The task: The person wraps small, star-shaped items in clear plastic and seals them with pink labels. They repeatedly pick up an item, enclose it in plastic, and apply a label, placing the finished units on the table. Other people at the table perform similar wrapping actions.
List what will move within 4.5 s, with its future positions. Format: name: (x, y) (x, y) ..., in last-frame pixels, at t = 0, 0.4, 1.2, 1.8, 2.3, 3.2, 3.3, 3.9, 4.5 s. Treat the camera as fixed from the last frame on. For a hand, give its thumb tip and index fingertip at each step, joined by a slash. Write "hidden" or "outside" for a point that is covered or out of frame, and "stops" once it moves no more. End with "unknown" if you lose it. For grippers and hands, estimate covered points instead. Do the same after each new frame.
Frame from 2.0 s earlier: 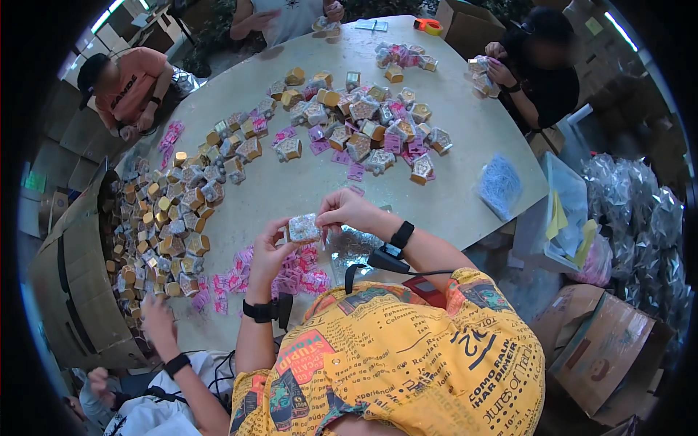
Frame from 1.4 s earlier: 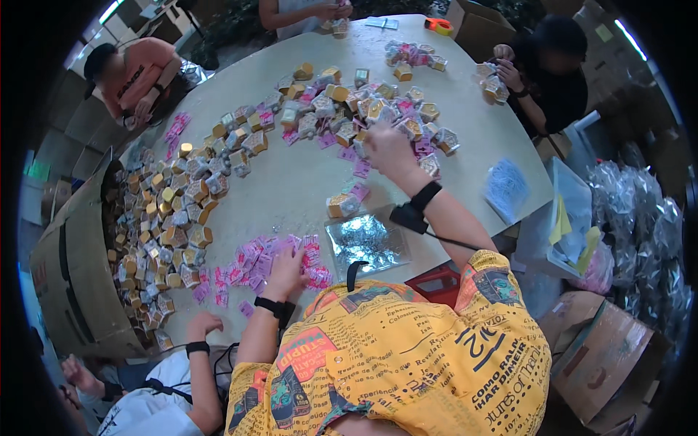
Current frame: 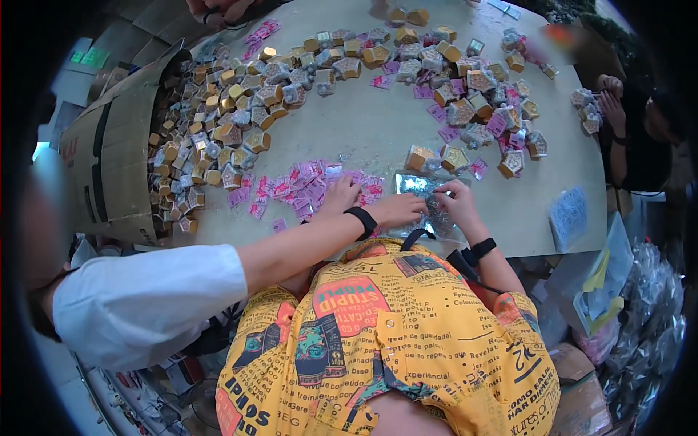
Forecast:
gold and white pentagonal ornament: (420, 159) (420, 159) (420, 159) (420, 159) (420, 159) (462, 113) (463, 113) (451, 137) (451, 137)
left hand: (414, 223)/(421, 220) (433, 234)/(438, 232) (425, 223)/(425, 217) (414, 207)/(429, 214) (414, 196)/(428, 192) (363, 188)/(372, 180) (358, 224)/(355, 197) (364, 187)/(366, 184) (362, 183)/(358, 180)
right hand: (438, 192)/(437, 193) (464, 190)/(465, 187) (455, 194)/(454, 193) (450, 189)/(449, 188) (453, 193)/(453, 191) (443, 129)/(442, 127) (444, 128)/(443, 125) (401, 173)/(400, 171) (384, 180)/(381, 177)

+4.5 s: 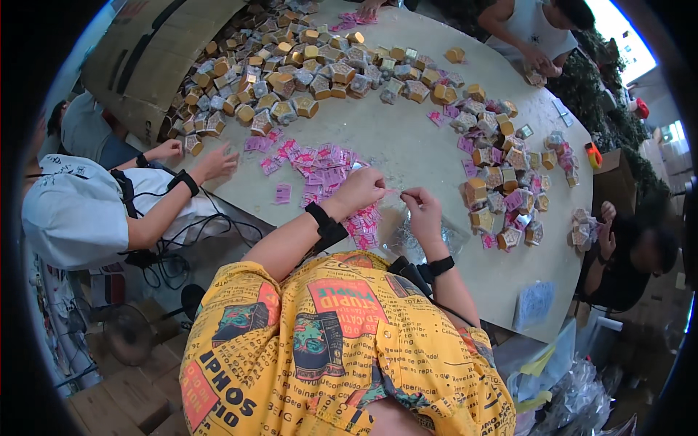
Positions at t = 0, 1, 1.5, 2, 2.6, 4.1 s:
left hand: (383, 191)/(380, 187) (398, 195)/(395, 194) (406, 191)/(400, 188) (402, 205)/(404, 196) (399, 201)/(397, 197) (367, 95)/(373, 101)
right hand: (405, 198)/(403, 195) (410, 198)/(409, 194) (421, 192)/(417, 188) (414, 197)/(410, 197) (411, 198)/(407, 194) (411, 171)/(410, 169)

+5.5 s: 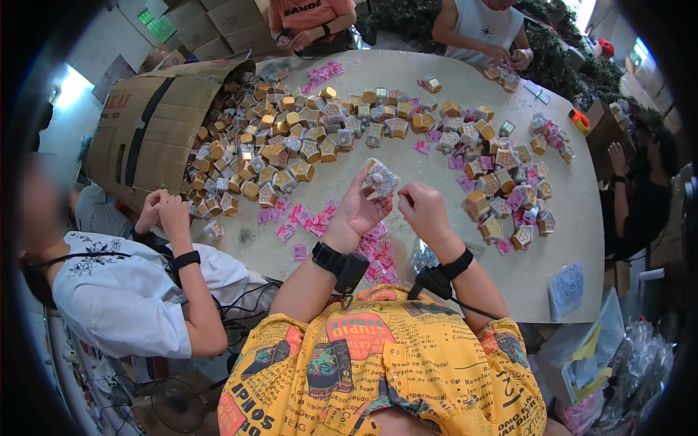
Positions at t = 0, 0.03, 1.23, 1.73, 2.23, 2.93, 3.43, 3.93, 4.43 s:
gold and white pentagonal ornament: (378, 180) (379, 180) (397, 196) (442, 203) (492, 185) hidden hidden hidden hidden
left hand: (363, 169)/(382, 179) (363, 169)/(382, 179) (387, 182)/(397, 194) (388, 192)/(400, 210) (347, 203)/(350, 207) (363, 223)/(363, 218) (368, 222)/(362, 220) (364, 224)/(361, 224) (364, 236)/(363, 229)
right hand: (401, 197)/(404, 196) (401, 197)/(405, 196) (412, 211)/(413, 213) (456, 196)/(460, 195) (497, 193)/(497, 181) (443, 269)/(443, 266) (442, 263)/(443, 261) (436, 242)/(435, 241) (437, 255)/(438, 253)

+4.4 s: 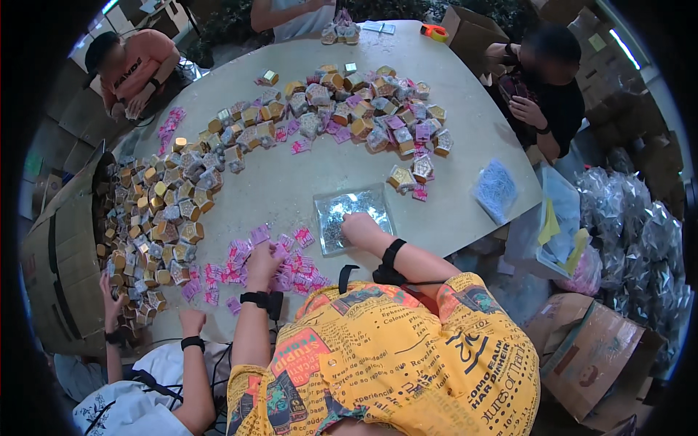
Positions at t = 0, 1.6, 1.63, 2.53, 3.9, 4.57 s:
gold and white pentagonal ornament: hidden (223, 164) (223, 164) (223, 164) (227, 158) (245, 182)
pink label: (274, 250) (295, 221) (295, 222) (294, 226) hidden hidden
left hand: (276, 256)/(271, 251) (289, 218)/(292, 213) (288, 218)/(291, 213) (286, 234)/(284, 227) (252, 168)/(246, 160) (242, 180)/(250, 177)
right hand: (349, 233)/(349, 231) (302, 215)/(299, 214) (302, 214)/(298, 213) (295, 219)/(294, 223) (312, 201)/(310, 199) (277, 180)/(277, 177)

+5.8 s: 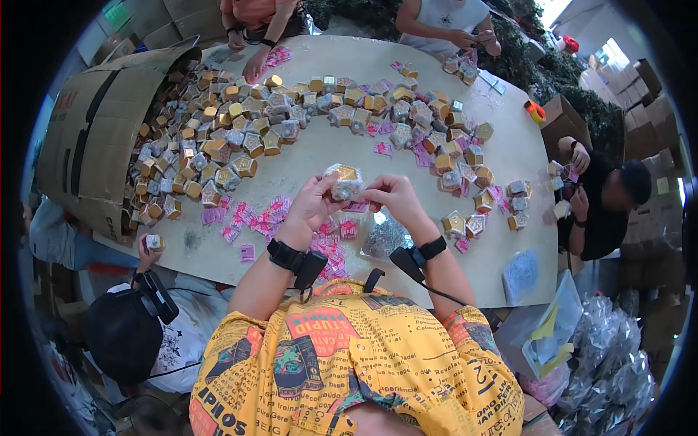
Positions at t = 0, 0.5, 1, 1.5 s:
gold and white pentagonal ornament: (345, 183) (447, 172) (450, 180) (450, 180)
left hand: (333, 175)/(333, 176) (336, 196)/(330, 191) (348, 201)/(356, 192) (347, 200)/(342, 188)
right hand: (365, 193)/(367, 195) (447, 184)/(449, 184) (391, 249)/(393, 248) (399, 245)/(402, 245)

